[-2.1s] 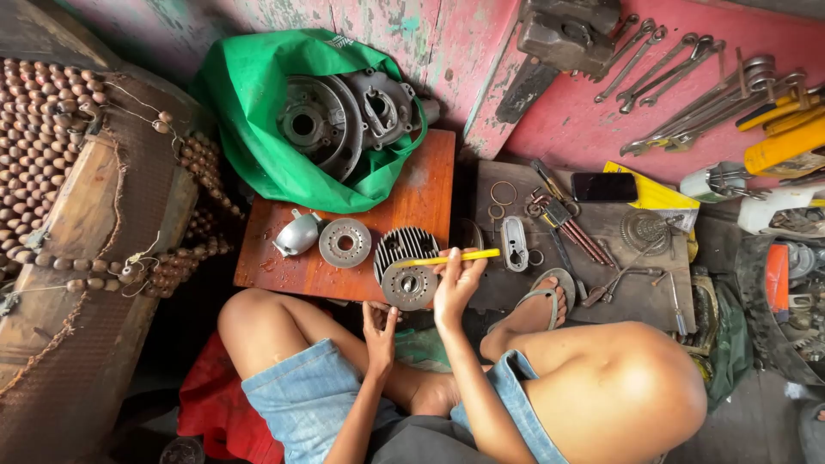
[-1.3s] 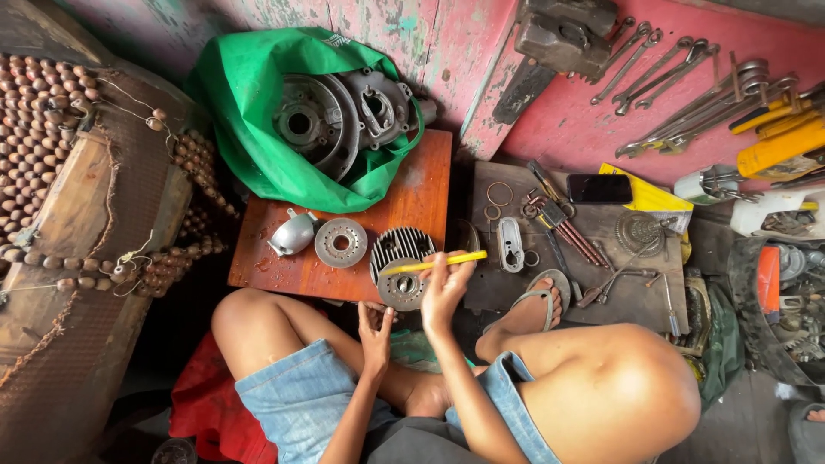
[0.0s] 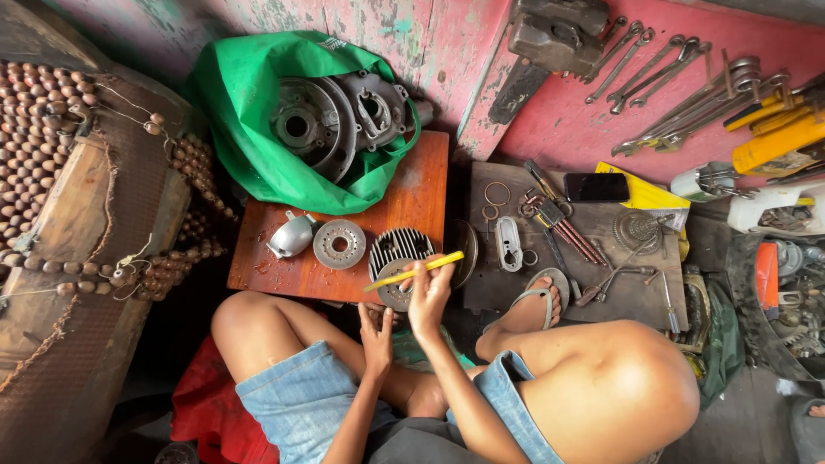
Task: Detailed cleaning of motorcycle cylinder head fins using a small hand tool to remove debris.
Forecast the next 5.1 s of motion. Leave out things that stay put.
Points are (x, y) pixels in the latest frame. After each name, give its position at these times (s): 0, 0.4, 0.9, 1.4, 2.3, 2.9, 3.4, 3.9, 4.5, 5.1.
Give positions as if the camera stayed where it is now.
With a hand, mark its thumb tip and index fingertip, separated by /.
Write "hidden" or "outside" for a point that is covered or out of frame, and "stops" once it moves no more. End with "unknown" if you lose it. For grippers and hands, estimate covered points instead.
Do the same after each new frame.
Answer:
yellow-handled hand tool: (415, 272) (423, 269) (442, 262) (446, 262) (417, 268) (448, 255) (416, 269) (427, 261) (429, 263) (420, 266)
right hand: (420, 262)/(427, 259) (428, 260)/(436, 255) (456, 255)/(461, 251) (459, 257)/(462, 253) (421, 258)/(429, 256) (458, 247)/(464, 246) (418, 260)/(426, 257) (434, 253)/(439, 250) (436, 254)/(442, 251) (425, 256)/(434, 251)

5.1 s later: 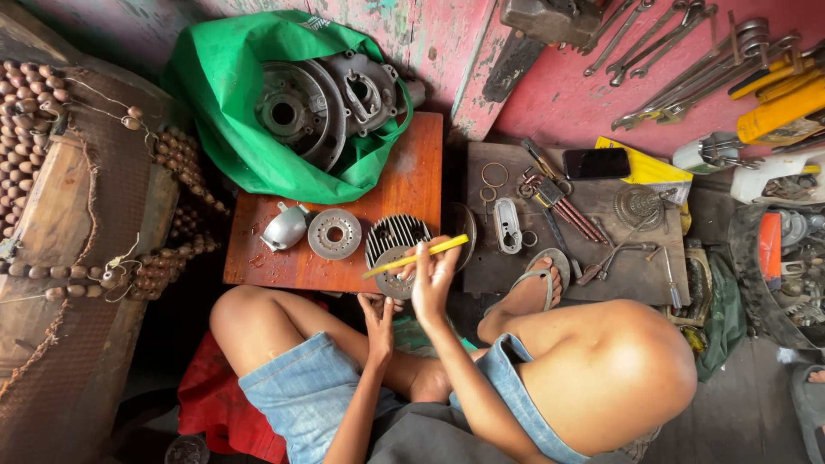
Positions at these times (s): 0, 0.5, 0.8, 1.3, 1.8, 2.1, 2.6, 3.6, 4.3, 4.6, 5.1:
yellow-handled hand tool: (416, 256) (439, 247) (426, 253) (442, 244) (429, 249) (442, 245) (418, 254) (440, 244) (431, 246) (417, 253) (437, 244)
right hand: (421, 246)/(431, 240) (451, 238)/(457, 232) (434, 245)/(442, 237) (453, 238)/(459, 231) (437, 242)/(444, 236) (453, 240)/(459, 234) (424, 245)/(430, 241) (450, 238)/(457, 234) (438, 238)/(444, 234) (422, 244)/(431, 238) (446, 237)/(453, 232)

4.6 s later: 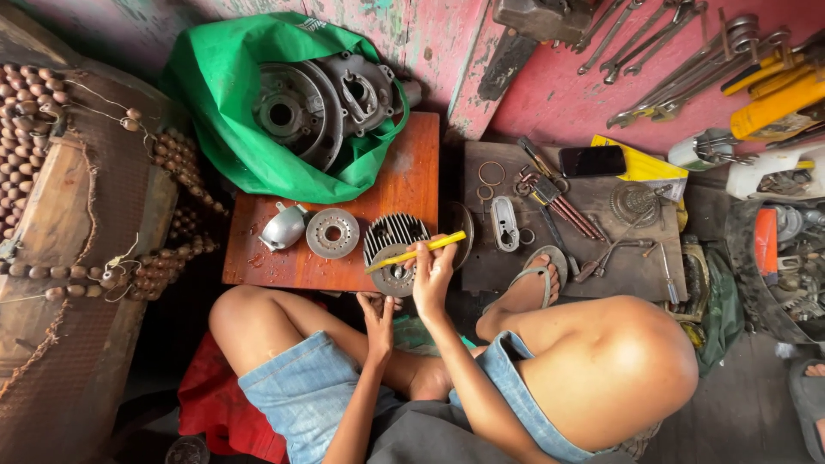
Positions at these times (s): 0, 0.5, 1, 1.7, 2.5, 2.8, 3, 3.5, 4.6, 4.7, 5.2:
yellow-handled hand tool: (416, 253) (437, 244) (436, 245) (442, 244) (441, 244) (435, 246) (424, 251) (419, 249) (417, 253) (433, 246) (442, 245)
right hand: (422, 243)/(430, 238) (445, 237)/(452, 232) (445, 239)/(451, 234) (451, 236)/(458, 232) (450, 238)/(457, 234) (443, 239)/(450, 233) (431, 243)/(438, 238) (424, 240)/(431, 235) (422, 243)/(430, 237) (440, 237)/(447, 230) (454, 237)/(460, 232)

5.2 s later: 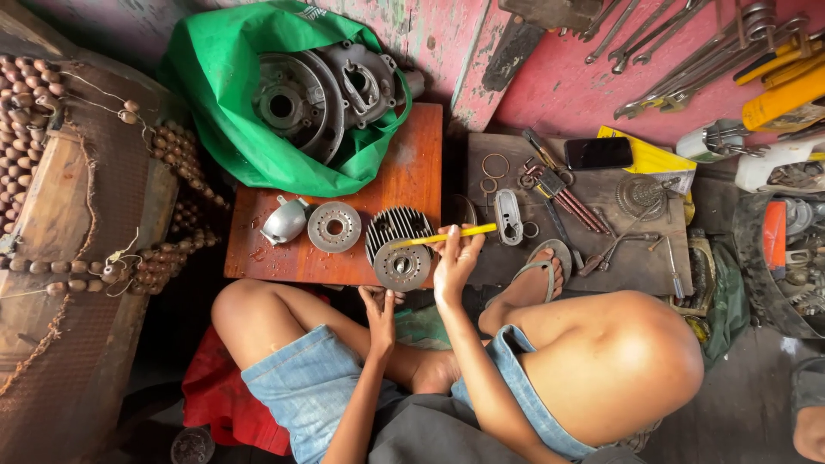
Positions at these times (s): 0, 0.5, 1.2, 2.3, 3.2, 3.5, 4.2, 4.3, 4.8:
yellow-handled hand tool: (443, 237) (423, 241) (442, 236) (445, 237) (425, 244) (443, 237) (442, 238) (443, 240) (416, 249)
right hand: (455, 229)/(462, 223) (432, 233)/(438, 227) (451, 227)/(458, 222) (456, 230)/(462, 225) (432, 237)/(440, 231) (453, 230)/(459, 225) (452, 231)/(460, 226) (453, 233)/(460, 229) (422, 240)/(429, 235)

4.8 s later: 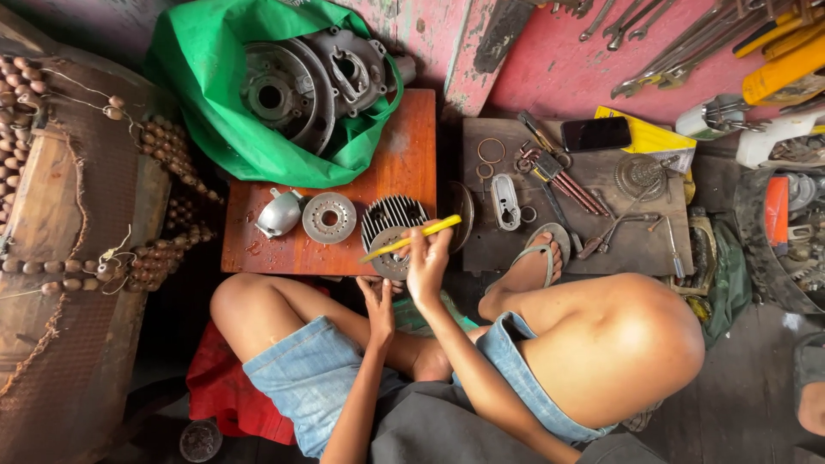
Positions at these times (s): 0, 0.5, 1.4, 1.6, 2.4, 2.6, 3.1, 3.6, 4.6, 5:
yellow-handled hand tool: (411, 238) (406, 239) (432, 227) (456, 223) (442, 231) (443, 231) (440, 232) (432, 231) (430, 234) (423, 235)
left hand: (385, 276)/(380, 275) (384, 276)/(377, 276) (391, 276)/(378, 278) (391, 275)/(380, 277) (391, 264)/(382, 244) (394, 263)/(389, 243) (393, 265)/(385, 243) (389, 268)/(381, 249) (397, 273)/(370, 258) (394, 274)/(370, 259)
right hand: (417, 229)/(424, 224) (408, 229)/(416, 223) (438, 220)/(445, 214) (467, 220)/(476, 218) (460, 223)/(461, 227) (460, 222)/(461, 226) (456, 223)/(458, 227) (448, 221)/(450, 226) (442, 223)/(446, 225) (434, 225)/(441, 224)

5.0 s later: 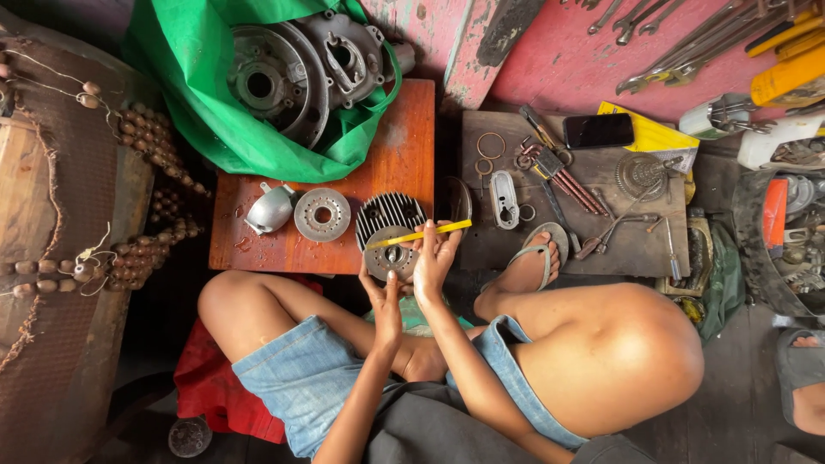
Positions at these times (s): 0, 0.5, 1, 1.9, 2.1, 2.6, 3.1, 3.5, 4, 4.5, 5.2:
yellow-handled hand tool: (420, 235) (401, 238) (408, 230) (428, 223) (396, 236) (420, 225) (435, 222) (436, 223) (406, 233) stops
left hand: (389, 273)/(364, 256) (381, 272)/(363, 261) (381, 271)/(372, 265) (400, 282)/(390, 265) (405, 285)/(377, 263) (403, 284)/(371, 262) (405, 286)/(370, 269) stops
right hand: (432, 224)/(439, 223) (409, 229)/(418, 224) (415, 220)/(421, 217) (437, 214)/(444, 210) (397, 226)/(408, 220) (427, 215)/(434, 210) (444, 216)/(451, 211) (444, 215)/(452, 212) (403, 225)/(414, 219) stops

